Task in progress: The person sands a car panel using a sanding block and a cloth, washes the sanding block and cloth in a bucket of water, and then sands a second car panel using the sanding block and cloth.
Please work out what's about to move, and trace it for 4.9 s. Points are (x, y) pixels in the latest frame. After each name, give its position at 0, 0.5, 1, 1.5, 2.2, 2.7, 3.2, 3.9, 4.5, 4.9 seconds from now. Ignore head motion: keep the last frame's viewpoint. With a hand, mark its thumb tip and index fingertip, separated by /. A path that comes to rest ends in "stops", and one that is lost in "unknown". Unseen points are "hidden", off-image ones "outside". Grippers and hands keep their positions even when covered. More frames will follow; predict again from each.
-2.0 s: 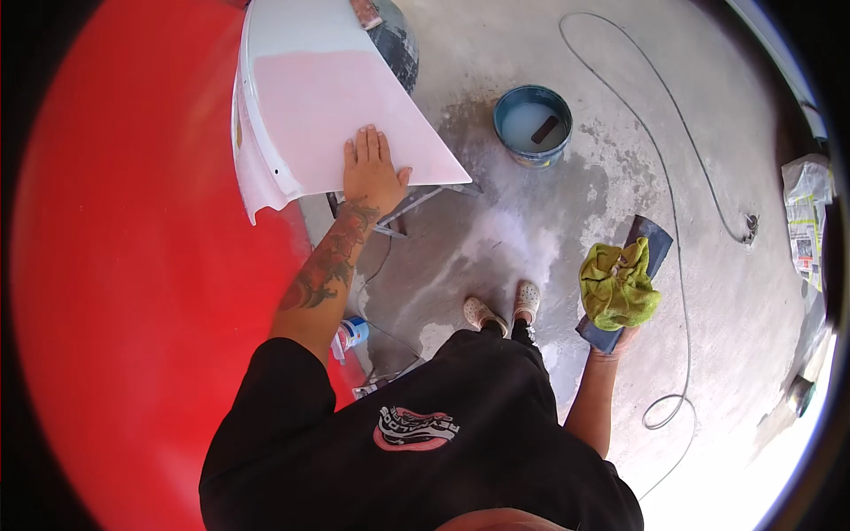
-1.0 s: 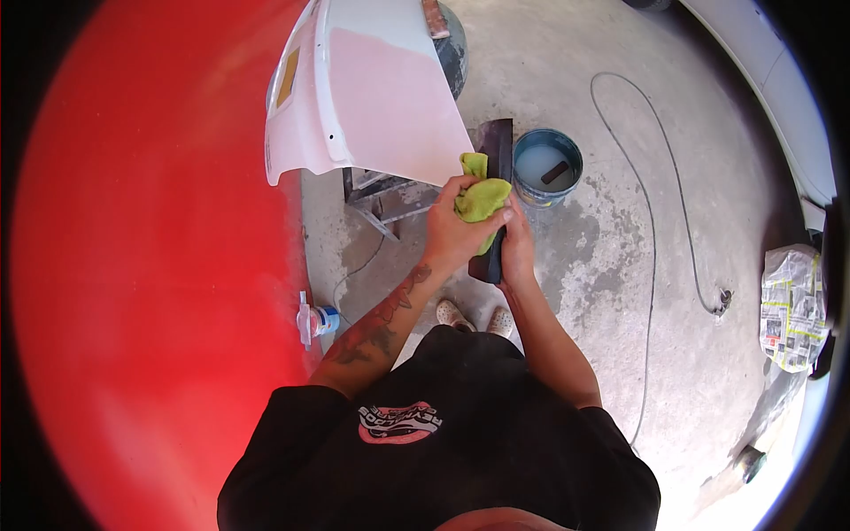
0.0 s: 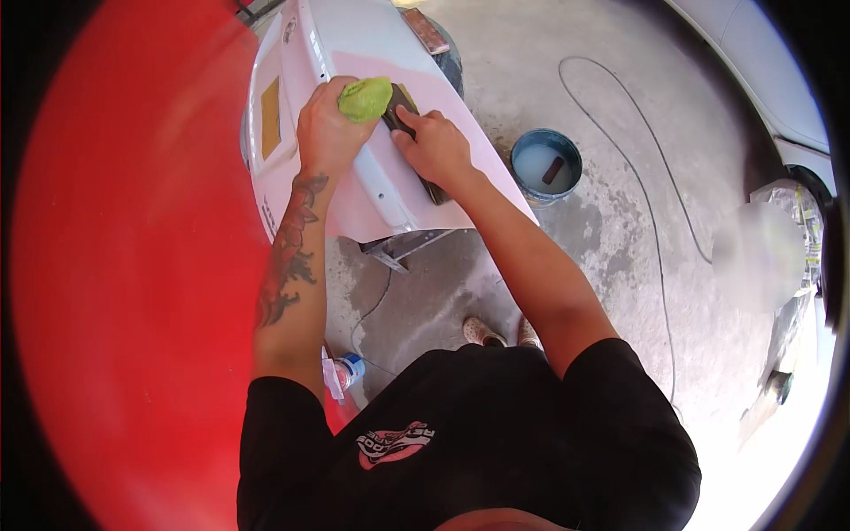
green cloth: (364, 98) (307, 104) stops
long dark sanding block wrapped in sandpaper: (420, 143) (386, 102) (374, 95) (400, 94) (430, 158) (438, 158) (430, 157) (423, 103) (437, 104) (461, 121)
left hand: (372, 108)/(358, 84) (325, 97)/(297, 95) (322, 99)/(293, 98) (325, 97)/(295, 94) (323, 96)/(296, 95) (324, 94)/(297, 95) (319, 95)/(305, 92) (321, 95)/(304, 91) (322, 95)/(306, 90) (325, 94)/(310, 86)
right hand: (398, 140)/(401, 113) (372, 96)/(374, 75) (362, 88)/(362, 69) (395, 97)/(399, 76) (430, 178)/(432, 144) (441, 180)/(442, 145) (439, 181)/(434, 144) (420, 123)/(422, 100) (434, 114)/(437, 95) (457, 131)/(460, 111)

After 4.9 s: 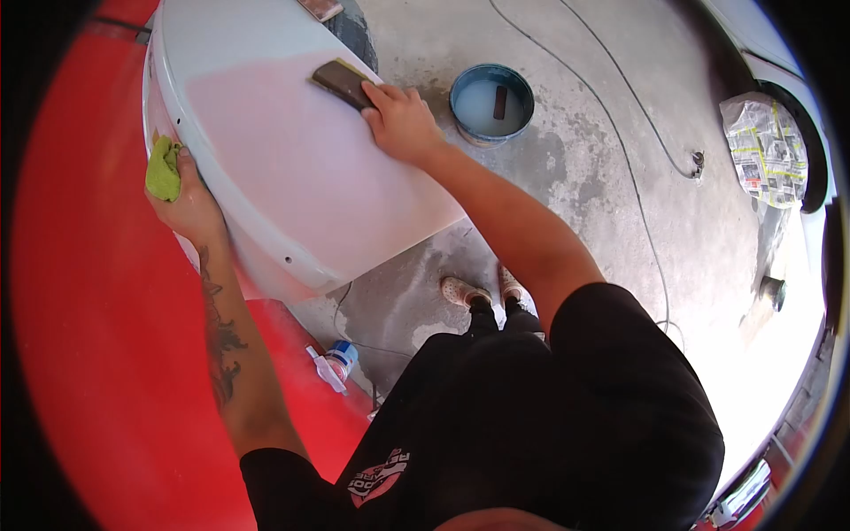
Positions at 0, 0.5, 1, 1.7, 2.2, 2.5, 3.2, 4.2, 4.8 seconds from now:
long dark sanding block wrapped in sandpaper: (371, 101) (398, 107) (429, 132) (442, 201) (410, 170) (379, 134) (341, 119) (378, 108) (387, 89)
right hand: (367, 117)/(366, 88) (393, 114)/(393, 91) (428, 145)/(425, 118) (446, 228)/(439, 189) (419, 196)/(410, 157) (383, 155)/(380, 120) (344, 139)/(342, 105) (377, 123)/(377, 95) (377, 91)/(380, 72)

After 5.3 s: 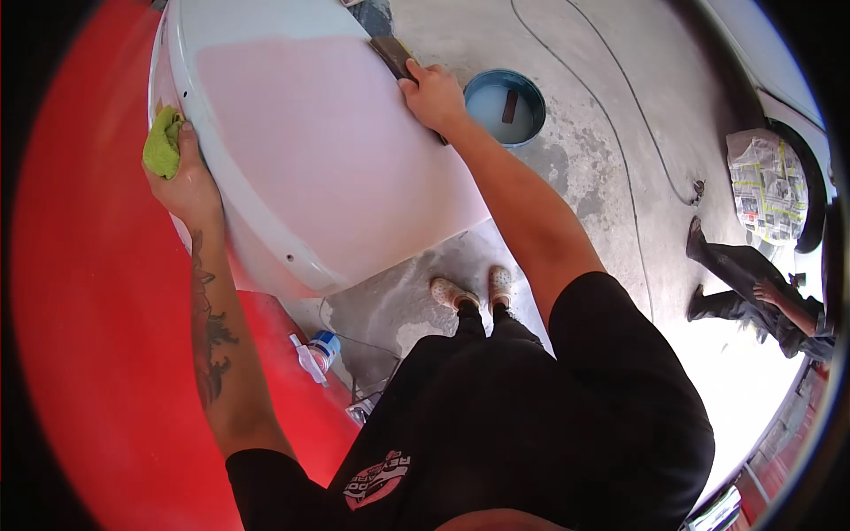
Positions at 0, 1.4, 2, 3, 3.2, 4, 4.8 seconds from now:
long dark sanding block wrapped in sandpaper: (413, 82) (362, 88) (383, 82) (407, 79) (426, 200) (341, 147) (338, 170)
right hand: (403, 92)/(409, 70) (357, 103)/(360, 70) (380, 100)/(381, 71) (401, 89)/(404, 67) (429, 233)/(425, 191) (321, 156)/(322, 114) (314, 166)/(318, 125)

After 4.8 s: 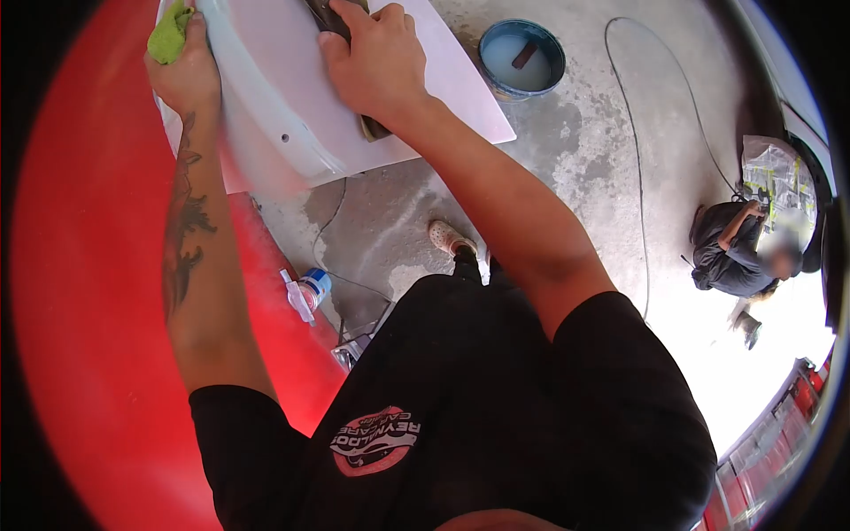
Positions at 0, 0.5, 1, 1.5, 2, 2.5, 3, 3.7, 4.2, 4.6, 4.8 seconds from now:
green cloth: (169, 33) (168, 33) (171, 30) (169, 32) (170, 31) (169, 35) (182, 45) (661, 193) (689, 112) outside outside
long dark sanding block wrapped in sandpaper: (351, 56) (345, 85) (373, 118) (435, 103) (452, 62) (459, 47) (523, 144) (695, 159) (689, 84) outside outside
left hand: (197, 12)/(180, 13) (195, 17)/(178, 18) (203, 8)/(187, 9) (200, 11)/(187, 8) (198, 14)/(188, 10) (198, 16)/(190, 13) (185, 24)/(191, 10) (667, 183)/(663, 154) (688, 79)/(687, 88) outside outside
right hand: (326, 49)/(336, 13) (330, 110)/(337, 61) (368, 159)/(369, 106) (437, 134)/(433, 92) (454, 83)/(452, 52) (455, 61)/(456, 33) (517, 165)/(524, 131) (703, 156)/(689, 137) (690, 95)/(688, 63) outside outside

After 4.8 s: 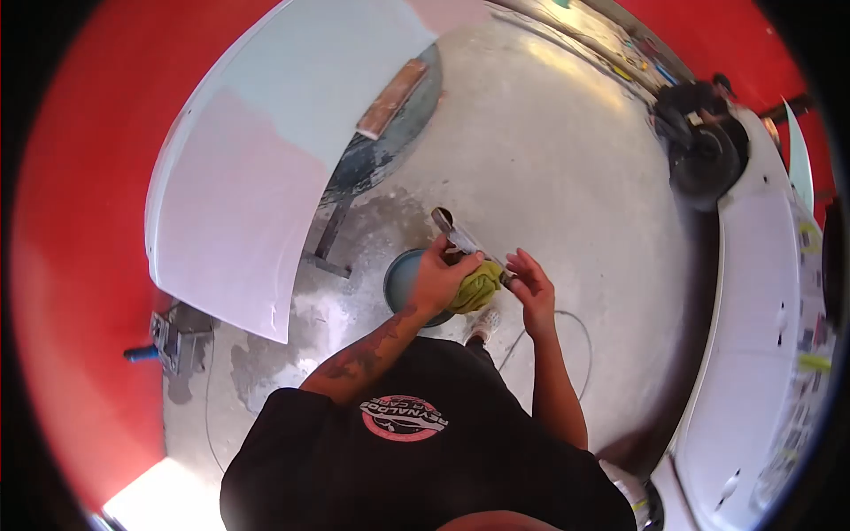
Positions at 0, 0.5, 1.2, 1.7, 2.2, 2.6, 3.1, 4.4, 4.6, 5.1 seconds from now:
green cloth: (477, 285) (460, 222) (427, 286) (430, 281) (281, 138) (184, 185) (202, 312) (262, 75) stops
long dark sanding block wrapped in sandpaper: (471, 248) (459, 243) (442, 289) (435, 308) (470, 390) (565, 334) (590, 249) (621, 228) (620, 221) (601, 222)
left hand: (477, 255)/(472, 243) (469, 238)/(441, 234) (411, 292)/(417, 296) (415, 312)/(429, 304) (452, 401)/(457, 392) (557, 356)/(555, 345) (594, 269)/(585, 255) (623, 246)/(615, 236) (623, 238)/(613, 229) (603, 241)/(595, 229)
right hand: (514, 280)/(518, 250) (468, 219)/(455, 228) (423, 290)/(415, 281) (422, 274)/(421, 270) (266, 110)/(253, 99) (211, 203)/(183, 203) (222, 298)/(218, 321) (276, 65)/(252, 51) (286, 67)/(258, 49) (281, 100)/(242, 75)

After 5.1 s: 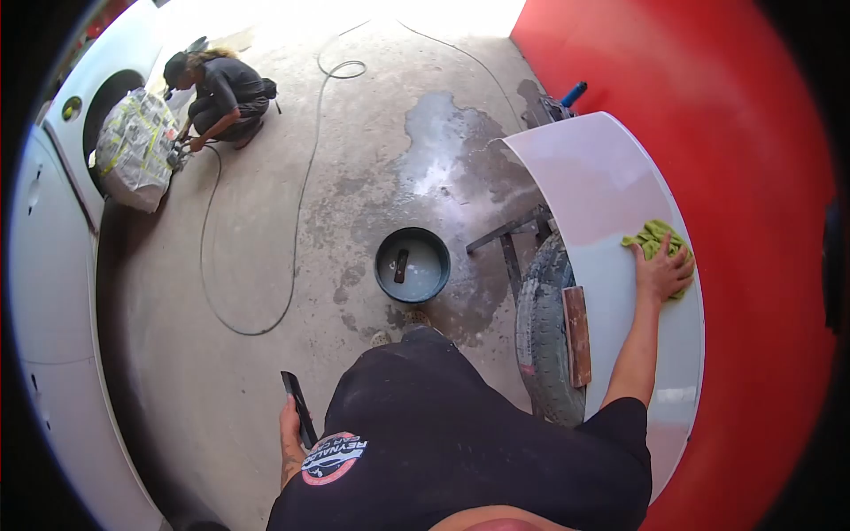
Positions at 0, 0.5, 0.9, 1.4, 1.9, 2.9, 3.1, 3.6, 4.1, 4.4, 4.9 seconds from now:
green cloth: (660, 250) (604, 177) (543, 143) (547, 169) (631, 250) (679, 282) stops
long dark sanding block wrapped in sandpaper: (300, 412) (312, 409) (340, 463) (331, 452) (284, 420) (294, 444) (304, 446) (273, 422) (163, 364) (182, 365) (292, 440)
left hand: (287, 392)/(301, 402) (300, 392)/(314, 404) (329, 454)/(345, 466) (323, 438)/(333, 445) (276, 403)/(285, 410) (286, 435)/(295, 439) (303, 437)/(303, 439) (278, 419)/(258, 411) (191, 381)/(154, 373) (207, 381)/(174, 371) (286, 436)/(281, 432)
right hand: (639, 247)/(671, 234) (587, 174)/(590, 157) (529, 135)/(529, 133) (536, 174)/(536, 167) (623, 267)/(628, 246) (675, 298)/(683, 279) stops

